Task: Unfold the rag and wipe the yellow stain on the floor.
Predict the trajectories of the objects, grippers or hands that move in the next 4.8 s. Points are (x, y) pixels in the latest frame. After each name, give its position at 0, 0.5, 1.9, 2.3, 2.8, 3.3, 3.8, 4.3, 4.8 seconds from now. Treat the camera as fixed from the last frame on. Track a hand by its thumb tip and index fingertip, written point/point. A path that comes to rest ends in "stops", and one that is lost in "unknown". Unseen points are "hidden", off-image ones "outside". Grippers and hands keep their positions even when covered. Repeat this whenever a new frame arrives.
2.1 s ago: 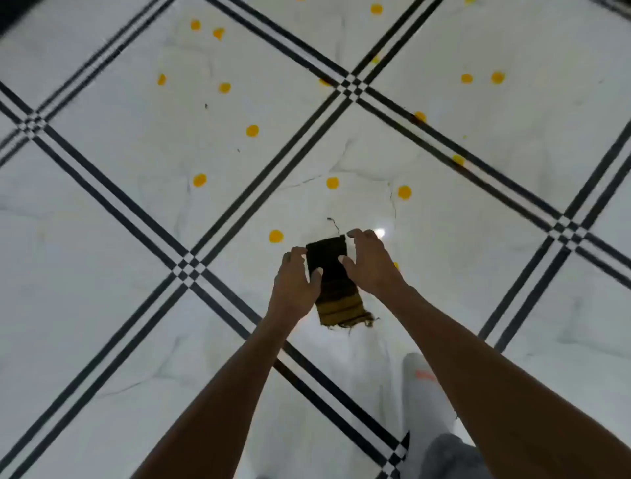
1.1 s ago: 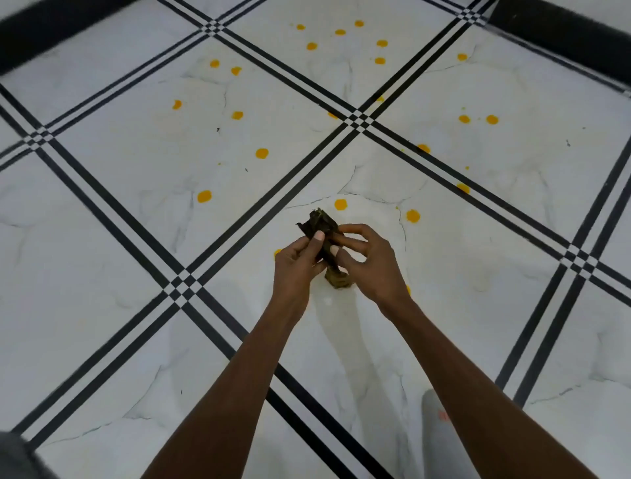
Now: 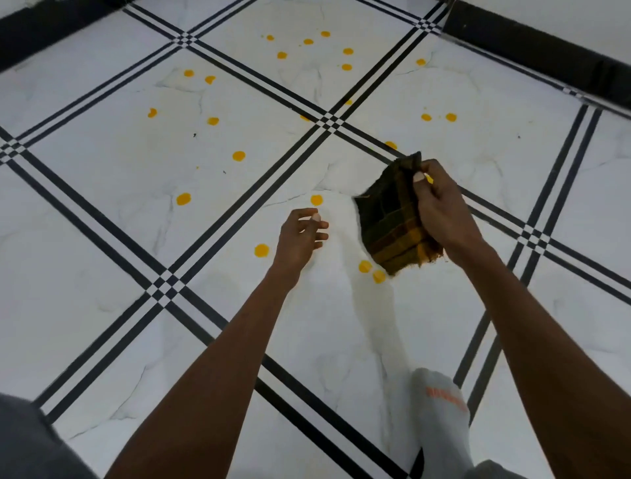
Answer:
dark green and yellow plaid rag: (396, 217) (342, 284) (333, 244) (326, 270) (306, 241) (336, 277) (274, 301) (349, 271) (349, 236)
left hand: (316, 215)/(315, 215) (246, 257)/(244, 252) (233, 266)/(224, 248) (228, 266)/(220, 246) (210, 260)/(198, 239) (210, 260)/(198, 239) (211, 260)/(199, 239) (242, 232)/(232, 213) (279, 223)/(275, 199)
right hand: (418, 170)/(404, 172) (356, 262)/(358, 257) (312, 252)/(318, 219) (307, 283)/(300, 250) (289, 257)/(275, 230) (308, 281)/(312, 247) (246, 322)/(238, 289) (330, 281)/(324, 250) (334, 250)/(323, 223)

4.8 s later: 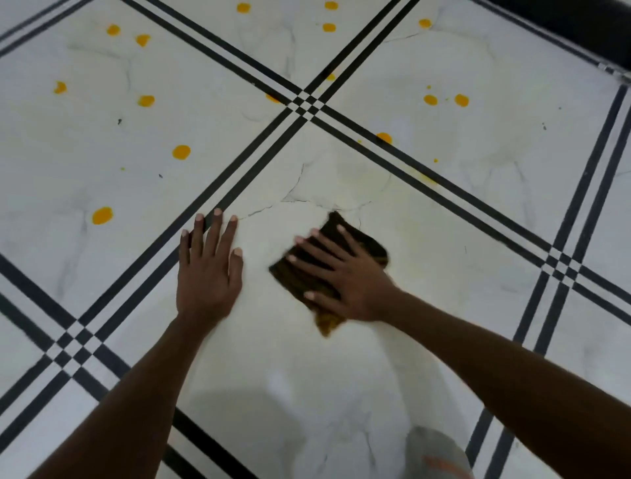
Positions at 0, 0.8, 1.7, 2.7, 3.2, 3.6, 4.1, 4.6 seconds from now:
dark green and yellow plaid rag: (328, 270) (346, 183) (365, 218) (402, 215) (398, 127) (383, 158) (395, 135) (450, 105)
left hand: (234, 252)/(228, 218) (233, 251)/(230, 218) (339, 199)/(339, 191) (327, 204)/(334, 196) (313, 137)/(308, 125) (312, 135)/(303, 114) (313, 133)/(305, 108) (313, 133)/(303, 109)
right hand: (308, 289)/(294, 251) (315, 179)/(325, 153) (391, 213)/(393, 210) (393, 212)/(397, 193) (378, 126)/(391, 109) (369, 164)/(372, 133) (388, 143)/(384, 115) (437, 106)/(440, 88)

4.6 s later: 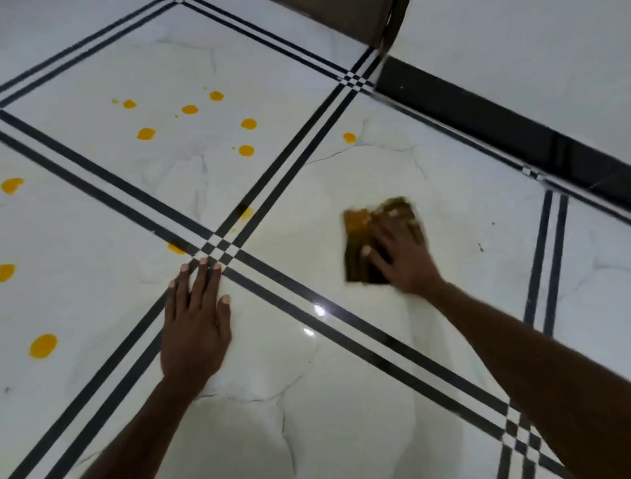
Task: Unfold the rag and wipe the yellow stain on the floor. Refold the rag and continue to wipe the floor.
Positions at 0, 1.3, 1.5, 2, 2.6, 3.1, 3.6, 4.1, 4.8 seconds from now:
dark green and yellow plaid rag: (381, 242) (318, 241) (347, 290) (283, 257) (354, 209) (340, 151) (339, 149) (343, 209) (332, 183)
left hand: (222, 298)/(210, 266) (226, 297)/(216, 264) (221, 293)/(207, 261) (223, 294)/(209, 262) (287, 225)/(287, 200) (305, 209)/(304, 182) (306, 210)/(304, 181) (316, 204)/(312, 207) (337, 123)/(339, 133)
right hand: (366, 247)/(368, 219) (295, 253)/(293, 224) (333, 305)/(320, 270) (266, 272)/(252, 245) (345, 211)/(339, 190) (324, 155)/(317, 139) (327, 149)/(326, 131) (324, 209)/(328, 188) (373, 181)/(349, 182)

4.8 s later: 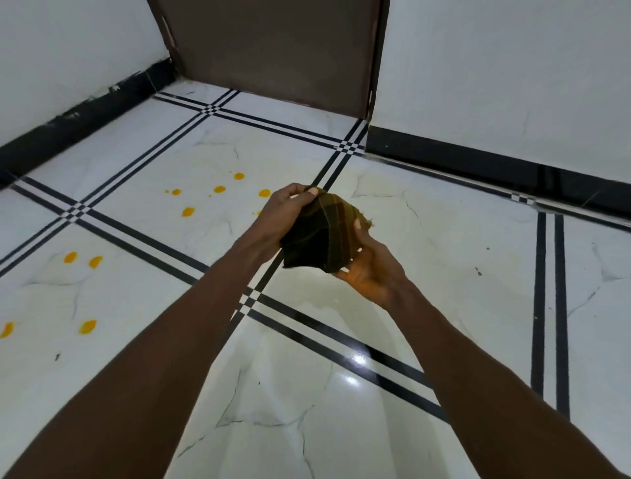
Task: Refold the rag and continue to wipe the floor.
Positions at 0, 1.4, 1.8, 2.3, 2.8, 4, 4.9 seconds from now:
dark green and yellow plaid rag: (321, 231) (305, 270) (300, 269) (295, 248) (299, 225) (301, 244) (274, 209)
left hand: (316, 189)/(320, 194) (307, 235)/(299, 238) (304, 241)/(297, 223) (275, 255)/(262, 250) (226, 162)/(246, 171) (274, 231)/(256, 182) (224, 191)/(237, 197)
right hand: (354, 225)/(339, 228) (325, 252)/(349, 238) (298, 256)/(303, 256) (318, 200)/(317, 210) (338, 167)/(321, 182) (323, 245)/(320, 220) (320, 178)/(304, 190)

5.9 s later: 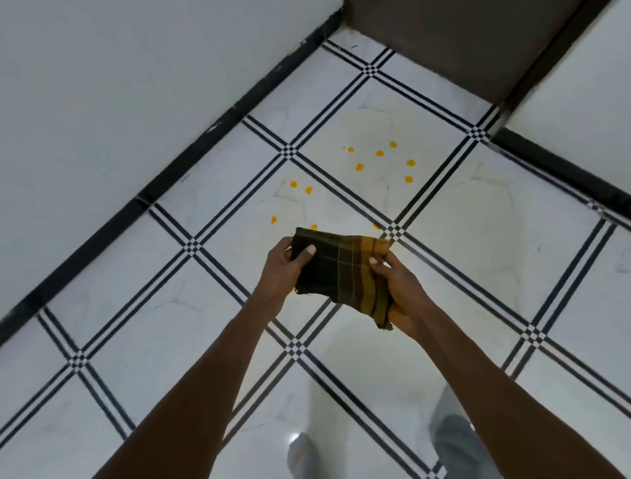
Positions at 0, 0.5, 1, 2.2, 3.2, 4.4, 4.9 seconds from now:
dark green and yellow plaid rag: (343, 271) (328, 260) (318, 266) (318, 275) (320, 267) (269, 269) (304, 206)
left hand: (312, 248)/(309, 244) (284, 249)/(283, 248) (279, 252)/(279, 250) (283, 247)/(284, 246) (281, 243)/(281, 241) (256, 231)/(256, 223) (250, 224)/(247, 213)
right hand: (372, 259)/(362, 249) (341, 252)/(337, 239) (303, 279)/(302, 274) (329, 269)/(343, 271) (312, 264)/(324, 253) (259, 271)/(266, 256) (296, 206)/(305, 196)

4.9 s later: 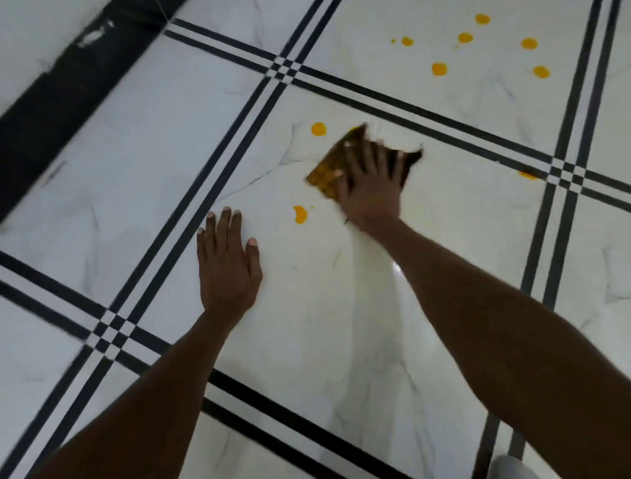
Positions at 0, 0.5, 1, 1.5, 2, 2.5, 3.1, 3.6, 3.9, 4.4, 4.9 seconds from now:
dark green and yellow plaid rag: (360, 168) (387, 124) (344, 120) (411, 183) (453, 205) (429, 154) (463, 166) (454, 163) (471, 155) (396, 190) (418, 203)
left hand: (248, 240)/(232, 214) (247, 241)/(232, 212) (243, 239)/(232, 211) (245, 238)/(231, 214) (245, 239)/(231, 214) (243, 242)/(231, 216) (250, 243)/(232, 218) (331, 218)/(322, 187) (329, 217)/(321, 187) (334, 216)/(321, 187) (411, 175)/(397, 173)
right hand: (343, 172)/(355, 147) (367, 122)/(379, 99) (319, 122)/(328, 98) (389, 187)/(392, 153) (436, 210)/(437, 174) (409, 155)/(419, 131) (456, 166)/(462, 139) (431, 169)/(440, 142) (455, 153)/(470, 133) (387, 199)/(381, 171) (420, 186)/(434, 148)

